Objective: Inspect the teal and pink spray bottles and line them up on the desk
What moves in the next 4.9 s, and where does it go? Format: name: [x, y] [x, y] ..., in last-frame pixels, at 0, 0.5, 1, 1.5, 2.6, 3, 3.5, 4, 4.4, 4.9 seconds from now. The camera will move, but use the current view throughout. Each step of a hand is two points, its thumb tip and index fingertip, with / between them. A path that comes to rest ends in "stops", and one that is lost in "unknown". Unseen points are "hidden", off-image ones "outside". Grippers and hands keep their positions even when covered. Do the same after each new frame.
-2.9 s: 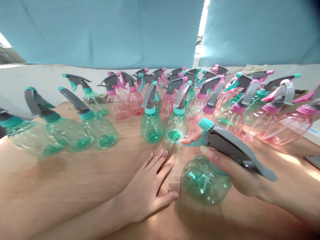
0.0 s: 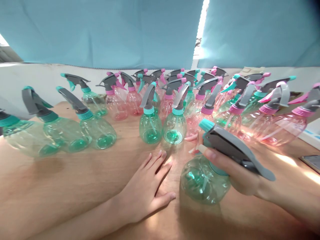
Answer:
teal spray bottle: [209, 170] [209, 170] [208, 169] [208, 169] [213, 170] [208, 166] [146, 153] [121, 133] [125, 127] [124, 124]
left hand: [176, 196]/[173, 164] [175, 195]/[173, 164] [175, 196]/[172, 164] [175, 195]/[172, 164] [175, 192]/[172, 162] [153, 194]/[154, 169] [118, 201]/[124, 177] [103, 198]/[111, 177] [105, 191]/[115, 175] [120, 181]/[128, 168]

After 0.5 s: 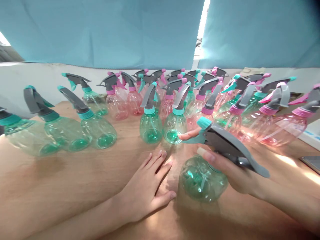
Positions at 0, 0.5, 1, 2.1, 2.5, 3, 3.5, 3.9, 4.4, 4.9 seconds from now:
teal spray bottle: [209, 169] [208, 169] [208, 169] [212, 170] [208, 166] [146, 153] [121, 133] [125, 127] [124, 123] [124, 123]
left hand: [175, 195]/[173, 163] [175, 196]/[172, 164] [175, 195]/[172, 164] [175, 191]/[172, 162] [153, 193]/[154, 168] [118, 200]/[125, 177] [104, 197]/[112, 176] [105, 190]/[115, 174] [121, 180]/[128, 167] [131, 170]/[139, 163]

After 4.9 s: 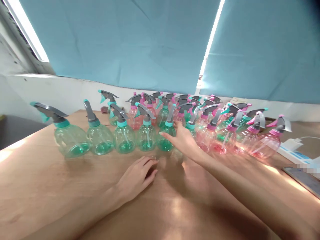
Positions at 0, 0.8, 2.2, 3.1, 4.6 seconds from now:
teal spray bottle: [167, 133] [183, 165] hidden [224, 162] [222, 163]
left hand: [155, 170]/[160, 165] [186, 189]/[178, 153] [197, 201]/[195, 170] [197, 200]/[191, 169] [198, 200]/[192, 169]
right hand: [163, 133]/[173, 123] [193, 175]/[187, 159] unknown

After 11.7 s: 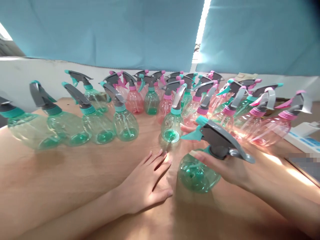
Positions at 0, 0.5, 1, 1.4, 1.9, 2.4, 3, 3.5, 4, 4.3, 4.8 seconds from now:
teal spray bottle: [203, 162] [182, 154] [167, 148] [149, 131] [147, 124] [148, 121] stops
left hand: [171, 194]/[173, 162] [173, 193]/[173, 163] [135, 184]/[144, 177] [121, 178]/[130, 170] [121, 180]/[131, 172] [121, 179]/[130, 171] [132, 122]/[114, 114] [128, 124]/[114, 114] [120, 146]/[111, 130] [132, 154]/[129, 139] [159, 183]/[167, 164]

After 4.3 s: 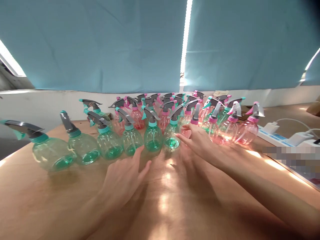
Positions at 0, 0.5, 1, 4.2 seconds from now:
teal spray bottle: [173, 131] [175, 133] [191, 155] [204, 143]
left hand: [145, 161]/[140, 150] [171, 184]/[174, 167] [190, 171]/[178, 147] [184, 186]/[181, 163]
right hand: [177, 134]/[182, 128] [170, 131]/[176, 127] [199, 160]/[185, 149] [203, 144]/[193, 132]

